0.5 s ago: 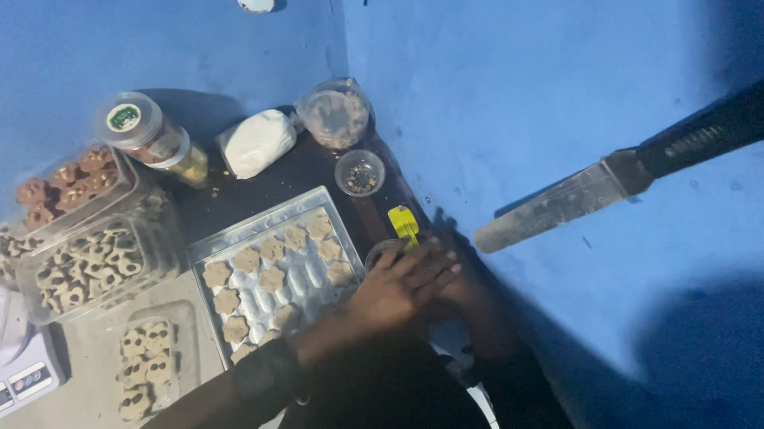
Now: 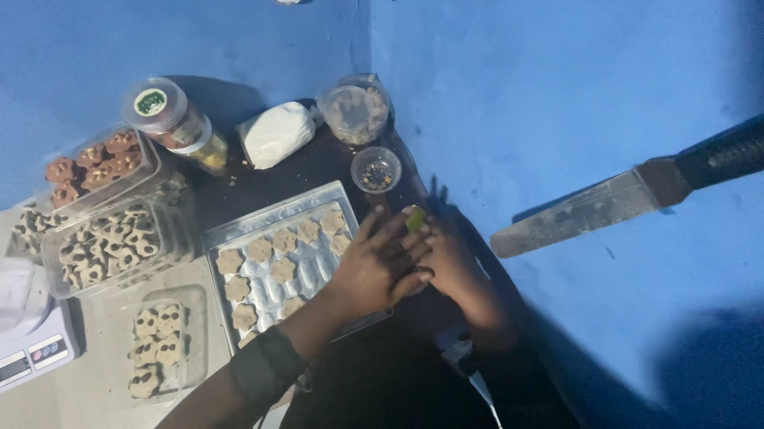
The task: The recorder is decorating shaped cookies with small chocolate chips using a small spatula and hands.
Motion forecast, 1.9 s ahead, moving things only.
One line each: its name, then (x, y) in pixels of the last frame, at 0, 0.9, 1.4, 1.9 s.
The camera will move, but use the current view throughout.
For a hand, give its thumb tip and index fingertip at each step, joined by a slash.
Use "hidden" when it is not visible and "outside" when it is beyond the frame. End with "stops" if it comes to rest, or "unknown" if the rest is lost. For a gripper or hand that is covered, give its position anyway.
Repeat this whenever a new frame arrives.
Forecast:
left hand: (428, 276)/(432, 245) (388, 275)/(403, 252) (393, 281)/(398, 262) (400, 287)/(410, 262)
right hand: (419, 242)/(431, 218) (413, 277)/(407, 270) (410, 289)/(413, 278) (421, 272)/(422, 259)

